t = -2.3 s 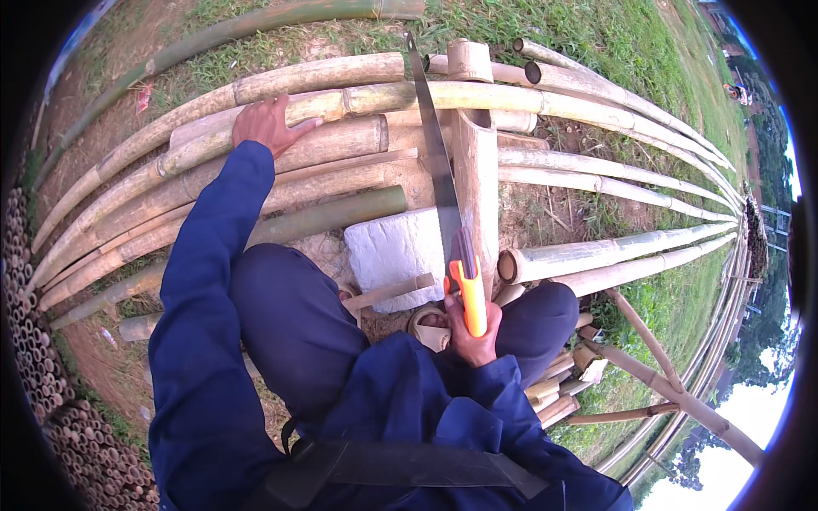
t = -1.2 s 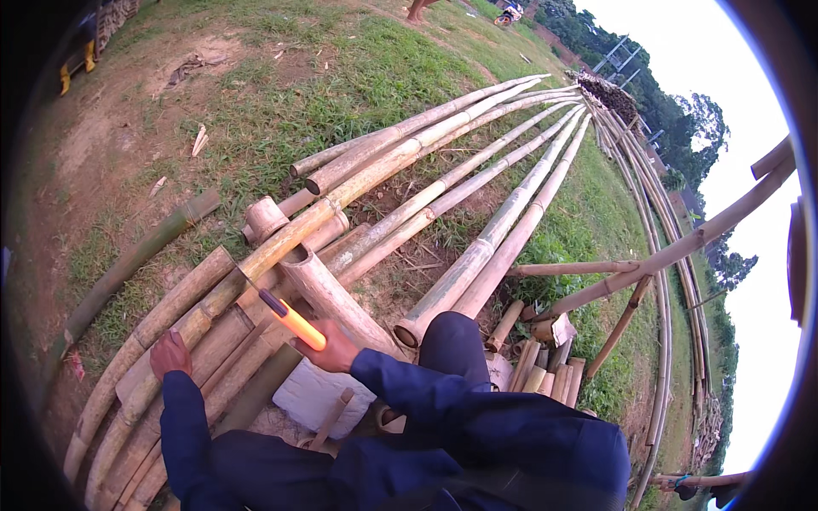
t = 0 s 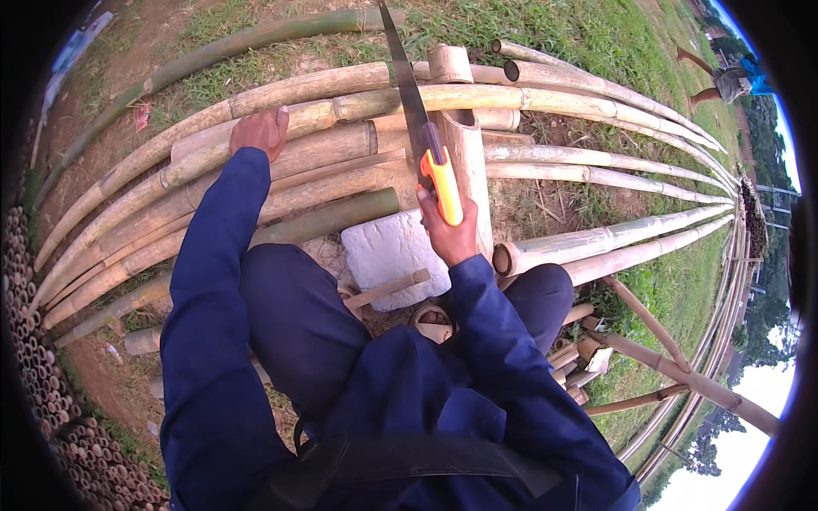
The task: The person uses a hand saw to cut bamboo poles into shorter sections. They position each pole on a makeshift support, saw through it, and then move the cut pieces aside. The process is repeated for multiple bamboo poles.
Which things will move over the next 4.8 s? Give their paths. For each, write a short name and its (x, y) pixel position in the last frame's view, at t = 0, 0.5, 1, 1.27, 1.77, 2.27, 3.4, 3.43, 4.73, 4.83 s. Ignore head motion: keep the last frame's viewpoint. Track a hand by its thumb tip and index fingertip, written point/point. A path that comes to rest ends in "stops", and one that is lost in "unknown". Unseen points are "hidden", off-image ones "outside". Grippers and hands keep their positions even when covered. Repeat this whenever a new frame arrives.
hand saw with orange handle: (422, 130) (426, 160) (424, 154) (431, 183) (432, 197) (433, 199) (415, 116) (416, 122) (442, 244) (422, 176)
right hand: (418, 196)/(420, 198) (421, 228)/(424, 229) (419, 215)/(424, 220) (428, 240)/(431, 243) (429, 251)/(433, 254) (433, 256)/(435, 252) (419, 180)/(422, 190) (421, 192)/(424, 200) (440, 306)/(441, 298) (427, 244)/(430, 243)

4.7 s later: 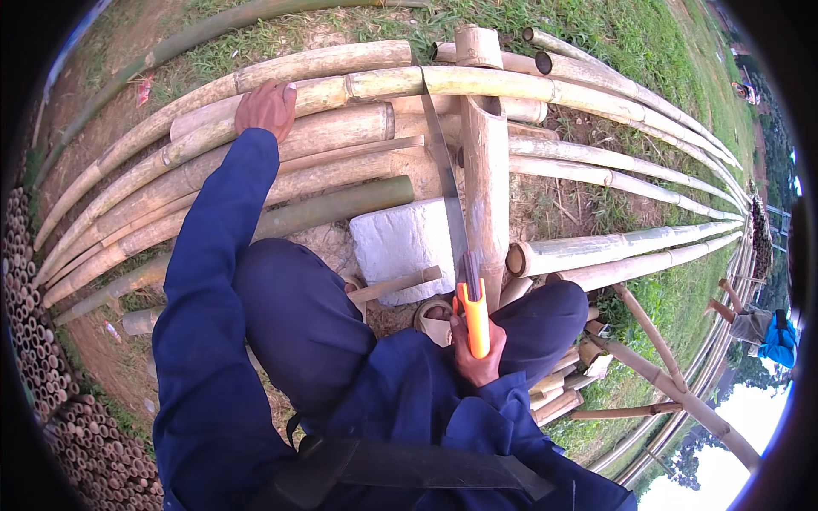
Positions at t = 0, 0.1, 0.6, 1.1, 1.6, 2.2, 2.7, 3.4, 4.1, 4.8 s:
hand saw with orange handle: (459, 243) (444, 169) (448, 174) (442, 146) (439, 117) (564, 194) (608, 287) (605, 292) (584, 272) (582, 276)
long yellowish bamboo pole: (509, 84) (510, 87) (511, 87) (515, 88) (521, 92) (606, 109) (643, 128) (664, 170) (648, 162) (664, 167)
short yellowish bamboo section: hidden hidden hidden hidden hidden (193, 146) (227, 186) stops
left hand: (290, 88)/(283, 84) (291, 85)/(285, 82) (294, 87)/(286, 85) (295, 86)/(287, 85) (295, 87)/(286, 86) (294, 87)/(284, 78) (431, 99)/(427, 61) (449, 149)/(444, 116) (439, 146)/(435, 113) (469, 148)/(460, 113)
right hand: (450, 309)/(452, 300) (443, 242)/(446, 241) (446, 245)/(448, 237) (439, 225)/(441, 226) (435, 191)/(438, 200) (534, 289)/(538, 284) (570, 344)/(572, 338) (562, 339)/(571, 337) (526, 297)/(536, 298) (515, 303)/(524, 301)

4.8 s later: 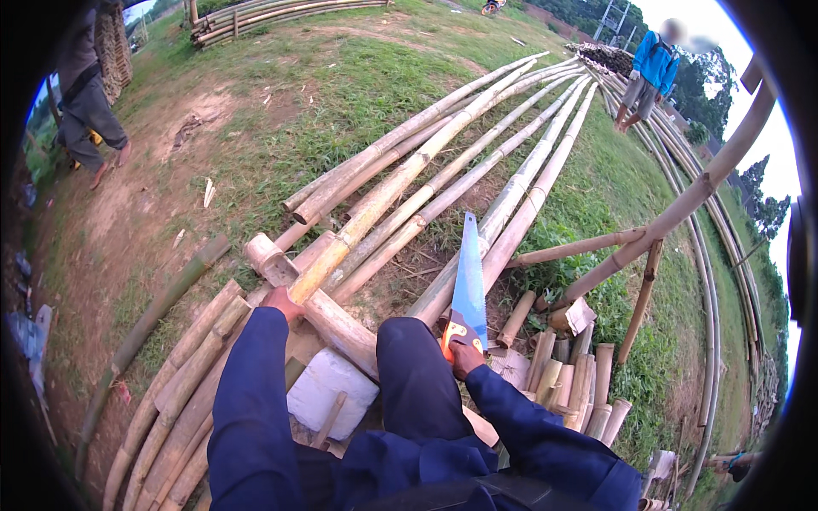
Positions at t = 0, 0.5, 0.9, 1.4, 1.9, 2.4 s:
hand saw with orange handle: (468, 291) (478, 309) (480, 315) (491, 348) (484, 341) (479, 337)
long yellowish bamboo pole: (406, 172) (342, 225) (320, 256) (317, 258) (329, 223) (324, 224)
left hand: (303, 311)/(285, 296) (246, 369)/(234, 349) (195, 445)/(190, 420) (200, 435)/(182, 409) (207, 398)/(194, 377) (259, 418)/(245, 413)
right hand: (444, 359)/(451, 351) (435, 357)/(448, 350) (441, 369)/(451, 362) (455, 406)/(464, 399) (462, 389)/(457, 379) (454, 377)/(451, 374)

